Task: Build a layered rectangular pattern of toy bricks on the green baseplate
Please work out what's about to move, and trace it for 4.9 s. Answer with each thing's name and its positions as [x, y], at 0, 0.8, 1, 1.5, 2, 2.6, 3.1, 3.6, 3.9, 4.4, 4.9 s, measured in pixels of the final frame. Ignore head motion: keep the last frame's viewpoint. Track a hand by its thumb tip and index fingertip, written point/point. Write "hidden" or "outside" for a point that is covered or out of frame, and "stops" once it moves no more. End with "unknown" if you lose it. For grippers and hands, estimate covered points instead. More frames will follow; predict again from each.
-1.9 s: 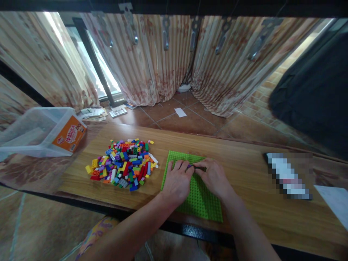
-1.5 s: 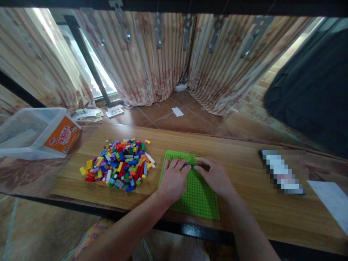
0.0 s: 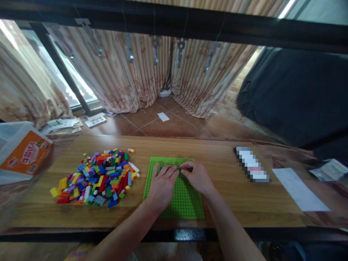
left hand: [172, 179]/[180, 173] [170, 178]/[179, 172] [170, 178]/[179, 172] [170, 179]/[179, 172] [163, 171]/[167, 163] [166, 172]/[168, 171] stops
right hand: [182, 171]/[178, 169] [182, 168]/[177, 167] [182, 168]/[177, 167] [182, 168]/[177, 168] [178, 171]/[176, 167] [177, 172]/[174, 170] [177, 172]/[174, 171] [174, 173]/[171, 170] stops

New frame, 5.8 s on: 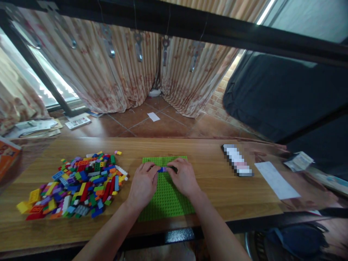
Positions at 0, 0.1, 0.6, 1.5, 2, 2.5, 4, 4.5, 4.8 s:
long white brick: [122, 170] [122, 170] [122, 170] [122, 170] hidden hidden [150, 170] [156, 174] [167, 164]
left hand: [157, 171]/[161, 170] [157, 171]/[161, 170] [159, 174]/[162, 172] [156, 178]/[161, 173] [125, 170]/[134, 163] [117, 178]/[125, 177] [147, 174]/[152, 169] [155, 176]/[161, 171] [150, 173]/[156, 165]
right hand: [167, 168]/[166, 167] [167, 168]/[165, 168] [168, 168]/[165, 169] [166, 172]/[165, 170] [165, 172]/[164, 170] [165, 172]/[164, 170] [162, 169]/[162, 165] [160, 174]/[156, 172] [170, 166]/[169, 165]

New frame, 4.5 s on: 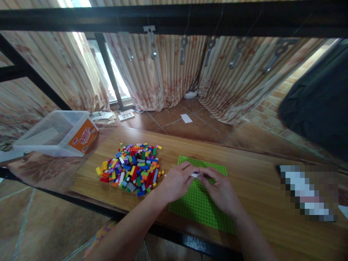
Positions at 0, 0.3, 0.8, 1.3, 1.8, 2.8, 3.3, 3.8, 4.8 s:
long white brick: [195, 175] [207, 168] [212, 173] [210, 170] [175, 172] [154, 162] stops
blue brick: hidden hidden hidden hidden hidden [178, 167] [184, 163] [183, 166] [192, 170]
small orange brick: hidden hidden hidden hidden hidden hidden hidden [186, 167] [198, 165]
left hand: [193, 176]/[200, 173] [188, 172]/[195, 166] [189, 175]/[194, 168] [183, 169]/[187, 163] [150, 165]/[157, 162] [173, 169]/[183, 165] [168, 167]/[177, 160] [179, 163]/[182, 158] [192, 173]/[194, 173]
right hand: [199, 176]/[194, 172] [211, 171]/[208, 169] [213, 177]/[211, 170] [212, 172]/[209, 168] [176, 175]/[173, 171] [177, 170]/[177, 163] [184, 167]/[183, 160] [184, 169]/[185, 167] [198, 168]/[196, 164]

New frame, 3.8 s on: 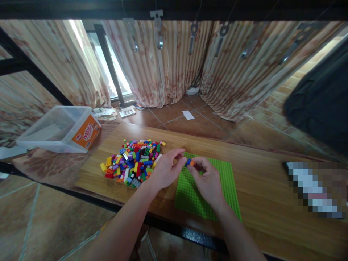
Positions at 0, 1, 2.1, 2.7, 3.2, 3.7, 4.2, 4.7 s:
blue brick: [188, 162] [198, 166] [194, 171] [193, 173] [190, 180] [191, 181] [192, 177] [194, 177]
small orange brick: [192, 163] [204, 161] [212, 168] [206, 169] [196, 171] stops
left hand: [184, 160]/[187, 154] [198, 169]/[200, 169] [190, 173]/[193, 172] [191, 177]/[192, 172] [188, 184]/[190, 178] [192, 189]/[190, 178] [190, 183]/[192, 174] [191, 183]/[195, 172]
right hand: [190, 165]/[190, 163] [205, 164]/[202, 160] [211, 171]/[210, 168] [207, 171]/[205, 167] [196, 173]/[194, 170] [196, 174]/[192, 170] [197, 173]/[195, 173] [199, 172]/[195, 173]

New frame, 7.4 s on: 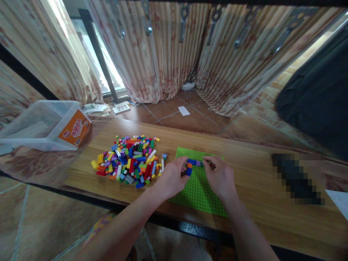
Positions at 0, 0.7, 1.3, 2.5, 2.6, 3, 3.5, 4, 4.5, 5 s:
right hand: [205, 161]/[202, 160] [193, 174]/[189, 175] [195, 172]/[191, 174] [211, 163]/[206, 163] [221, 159]/[217, 158] [222, 160]/[218, 159] [197, 170]/[193, 165] [194, 170]/[190, 166] [196, 169]/[193, 165] [197, 169]/[193, 166]

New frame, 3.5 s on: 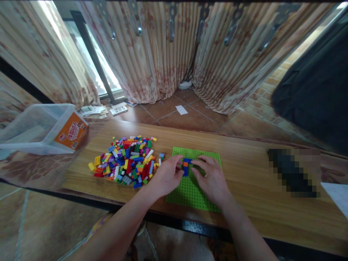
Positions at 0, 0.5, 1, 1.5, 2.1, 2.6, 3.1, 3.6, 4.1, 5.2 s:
left hand: [181, 172]/[185, 158] [181, 171]/[186, 158] [181, 170]/[186, 158] [180, 170]/[187, 159] [181, 166]/[187, 165] [182, 167]/[188, 165] [178, 165]/[184, 158] [179, 166]/[184, 158] [180, 166]/[185, 158] [184, 165]/[187, 160]
right hand: [194, 168]/[190, 163] [191, 169]/[187, 165] [193, 167]/[190, 163] [194, 167]/[191, 165] [194, 168]/[190, 167] [219, 156]/[216, 155] [207, 162]/[204, 163] [192, 176]/[190, 178] [186, 178]/[188, 172] [191, 170]/[190, 166]

